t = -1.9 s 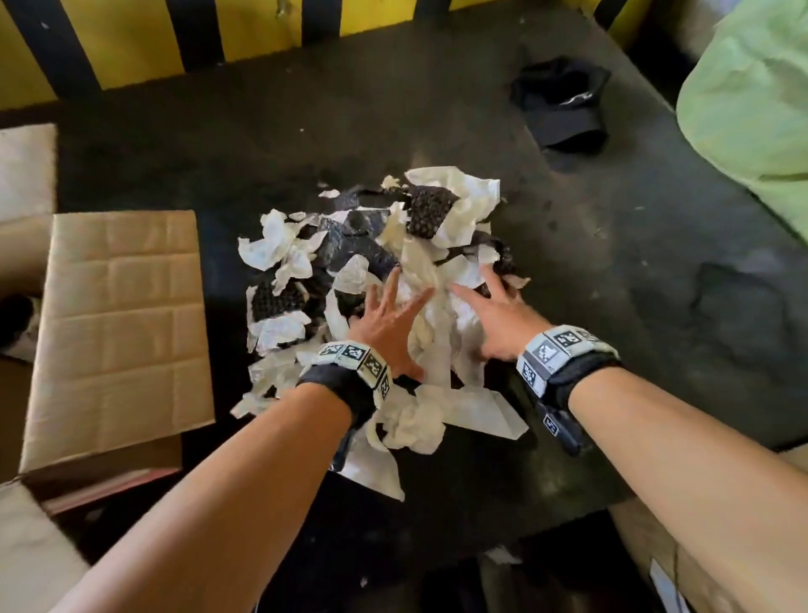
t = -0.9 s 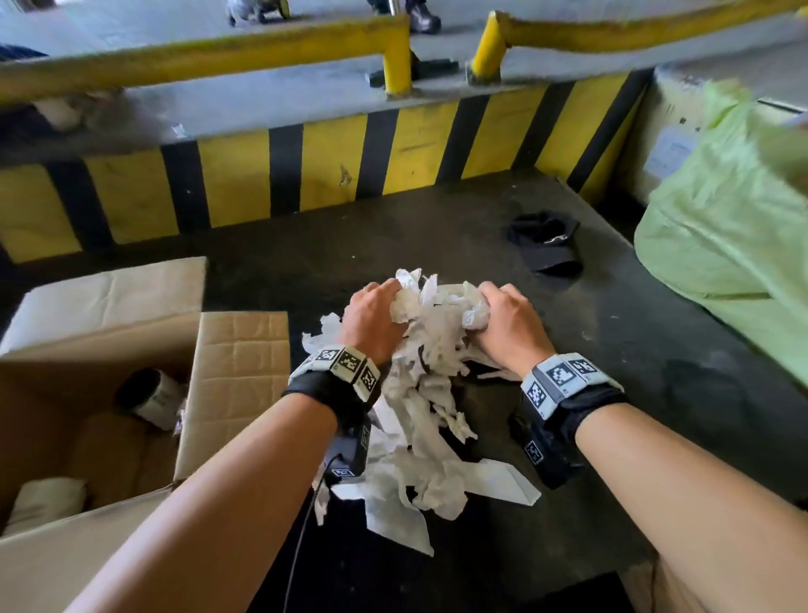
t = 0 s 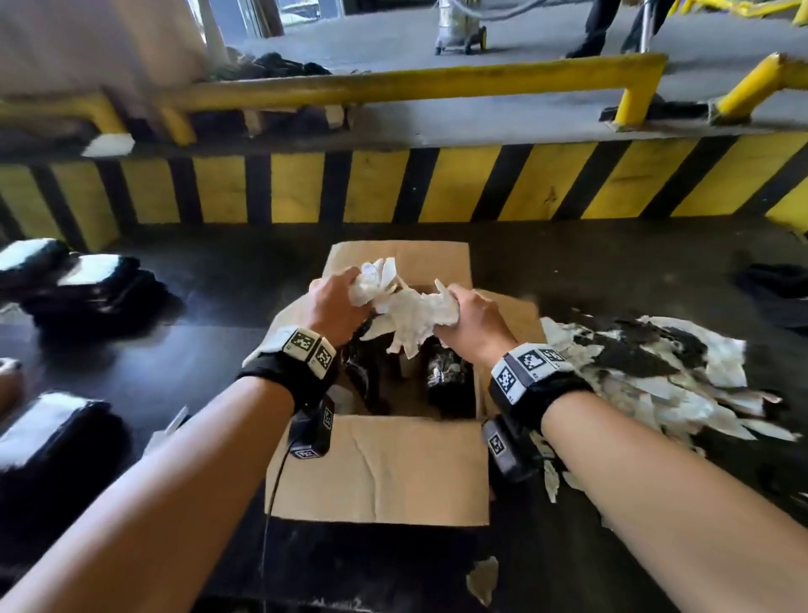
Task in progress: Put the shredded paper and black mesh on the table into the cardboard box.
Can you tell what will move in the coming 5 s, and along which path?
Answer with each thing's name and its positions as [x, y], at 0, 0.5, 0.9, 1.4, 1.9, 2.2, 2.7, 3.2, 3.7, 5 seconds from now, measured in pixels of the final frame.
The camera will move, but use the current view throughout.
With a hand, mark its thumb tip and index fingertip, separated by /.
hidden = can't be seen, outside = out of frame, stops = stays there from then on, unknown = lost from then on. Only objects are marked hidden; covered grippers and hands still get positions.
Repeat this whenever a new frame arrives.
bunch of white shredded paper: [407, 310] [398, 379] [398, 379] [398, 379] [398, 379] [398, 379] [398, 379] [398, 379] hidden hidden
bunch of black mesh and paper: [656, 348] [656, 348] [656, 348] [656, 348] [644, 358] [631, 356] [653, 296] [501, 247] [389, 361] [404, 386]
left hand: [374, 305]/[363, 279] [376, 362]/[366, 339] [535, 319]/[525, 306] [661, 359]/[642, 313] [636, 387]/[633, 340] [615, 350]/[614, 344] [643, 283]/[638, 279] [477, 243]/[472, 237] [368, 355]/[350, 332] [659, 369]/[642, 317]
right hand: [430, 327]/[441, 312] [432, 370]/[436, 340] [597, 346]/[599, 338] [725, 387]/[727, 342] [676, 393]/[659, 338] [686, 375]/[675, 364] [712, 317]/[725, 308] [550, 277]/[563, 267] [416, 370]/[414, 336] [715, 384]/[682, 320]

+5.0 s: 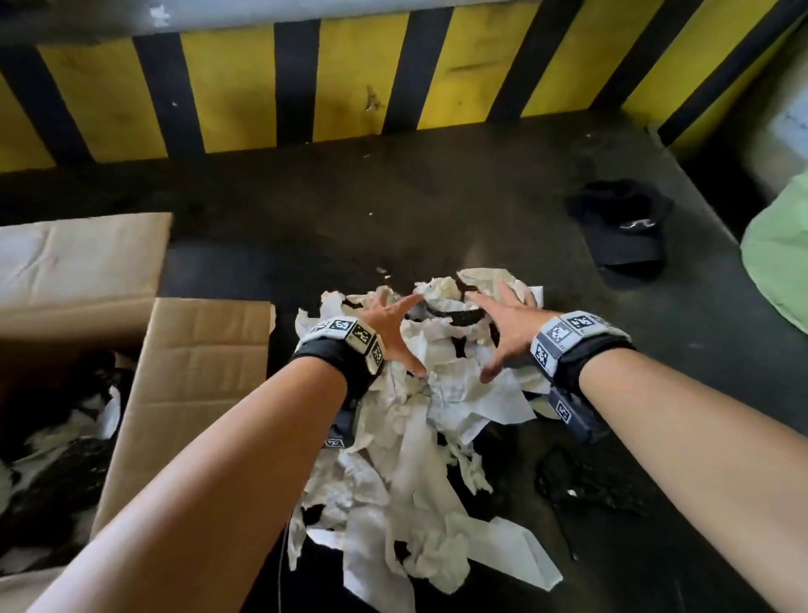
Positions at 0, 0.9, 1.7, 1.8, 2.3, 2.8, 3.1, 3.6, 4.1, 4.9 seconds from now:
bunch of paper and mesh strips: [442, 335] [440, 333] [65, 240] outside outside [12, 495] stops
bunch of white shredded paper: hidden hidden hidden hidden hidden [384, 445] [384, 445] [384, 445] [384, 431] [395, 306]
left hand: [420, 375]/[420, 294] [407, 350]/[412, 322] outside outside outside [37, 392]/[17, 320] [304, 384]/[292, 302] [358, 513]/[351, 394] [360, 464]/[363, 421] [348, 326]/[338, 310]
right hand: [484, 384]/[469, 291] [480, 361]/[480, 345] [157, 294]/[193, 249] [31, 338]/[60, 291] outside [103, 380]/[93, 325] [369, 382]/[370, 297] [421, 520]/[363, 411] [413, 455]/[394, 414] [446, 327]/[443, 297]

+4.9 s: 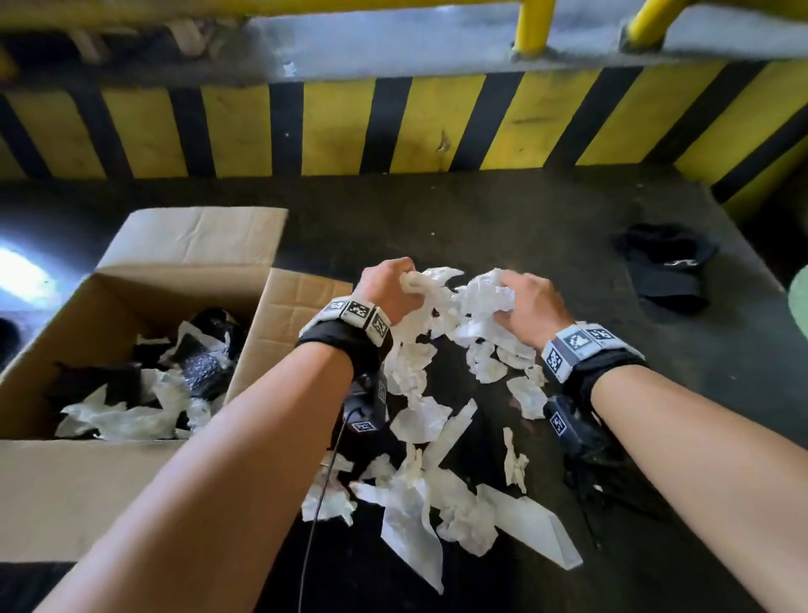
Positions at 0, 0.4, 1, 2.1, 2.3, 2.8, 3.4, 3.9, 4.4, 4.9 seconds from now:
bunch of white shredded paper: [454, 301] [296, 237] [179, 367] [164, 384] [164, 384] [164, 384] [164, 384] [164, 384] [164, 384] hidden
bunch of crumpled white paper: [449, 319] [449, 319] [449, 319] [449, 319] [449, 319] [462, 321] [443, 316] [437, 330] [460, 300] [314, 210]
left hand: [422, 300]/[415, 288] [237, 246]/[226, 223] [111, 371]/[97, 339] [415, 274]/[397, 261] [434, 310]/[409, 288] [421, 302]/[375, 293] [444, 358]/[433, 296] [417, 363]/[427, 325] [430, 306]/[435, 296] [273, 212]/[268, 194]
right hand: [497, 315]/[497, 292] [321, 268]/[321, 239] [134, 357]/[166, 296] [471, 297]/[489, 273] [497, 325]/[521, 295] [484, 324]/[521, 298] [452, 352]/[460, 294] [460, 340]/[463, 323] [487, 305]/[492, 295] [361, 239]/[365, 222]

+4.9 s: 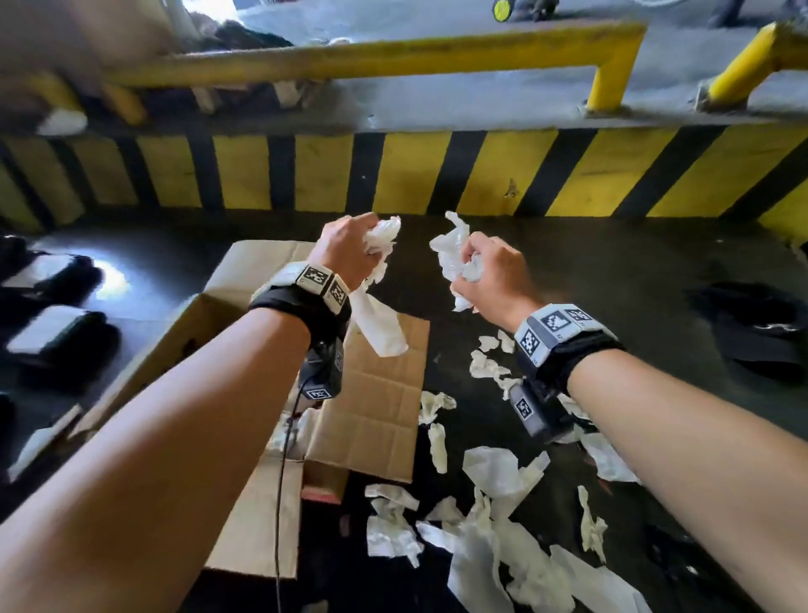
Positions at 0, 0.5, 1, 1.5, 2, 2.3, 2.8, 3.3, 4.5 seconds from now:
bunch of crumpled white paper: [417, 253] [240, 361] [273, 381] stops
bunch of white paper strips: hidden hidden [504, 493] [504, 493] [504, 493] [504, 483] [498, 475] [511, 457] [502, 425]
left hand: [380, 252]/[377, 236] [229, 339]/[209, 308] [256, 313]/[252, 298] [527, 357]/[511, 317] [521, 544]/[504, 438] [521, 541]/[504, 431] [498, 603]/[493, 476] [504, 530]/[494, 441] [491, 439]/[470, 400]
right hand: [460, 283]/[466, 268] [248, 354]/[268, 322] [317, 326]/[317, 310] [585, 422]/[611, 375] [582, 480]/[623, 420] [545, 441]/[572, 393] [536, 440]/[544, 382] [538, 466]/[541, 417] [540, 423]/[527, 387]

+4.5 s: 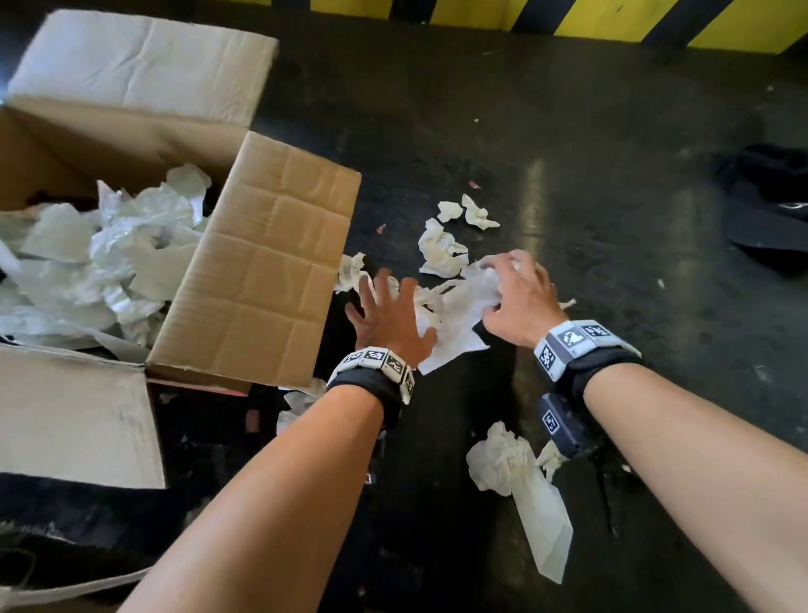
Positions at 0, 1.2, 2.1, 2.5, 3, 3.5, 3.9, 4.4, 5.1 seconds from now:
bunch of white paper strips: [452, 310] [461, 312] [305, 102] [162, 229] [142, 221] stops
handful of small paper scraps: [300, 407] [300, 407] [300, 407] [300, 407] [300, 407] [300, 407] [300, 407] [382, 345] [396, 347]
crumpled paper with black mesh: [521, 487] [521, 487] [521, 487] [521, 487] [521, 487] [521, 487] [521, 487] [534, 458] [601, 429]
left hand: [432, 329]/[412, 282] [452, 302]/[450, 292] [98, 60]/[101, 42] outside [138, 193]/[152, 131] [409, 478]/[418, 379] [412, 469]/[383, 368] [438, 403]/[414, 333] [400, 386]/[388, 361]
right hand: [493, 313]/[484, 269] [479, 322]/[478, 297] [285, 98]/[299, 81] [8, 232]/[46, 173] [213, 248]/[248, 203] [481, 533]/[565, 485] [456, 483]/[546, 447] [480, 454]/[527, 425] [550, 450]/[619, 433]

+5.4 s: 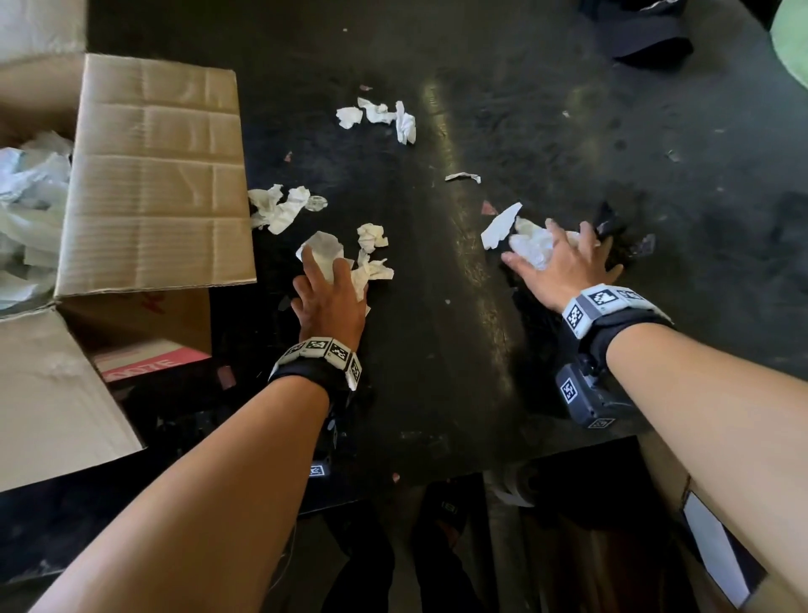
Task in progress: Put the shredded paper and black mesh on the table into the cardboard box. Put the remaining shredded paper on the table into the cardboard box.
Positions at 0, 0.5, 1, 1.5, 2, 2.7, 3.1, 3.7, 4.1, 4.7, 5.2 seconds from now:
handful of small paper scraps: [343, 259] [369, 248] outside outside outside stops
crumpled paper with black mesh: [549, 243] [505, 226] outside outside [11, 196] stops
left hand: [363, 294]/[342, 272] [369, 275]/[358, 254] outside outside outside unknown
right hand: [504, 261]/[554, 221] [527, 252]/[527, 239] outside outside outside unknown

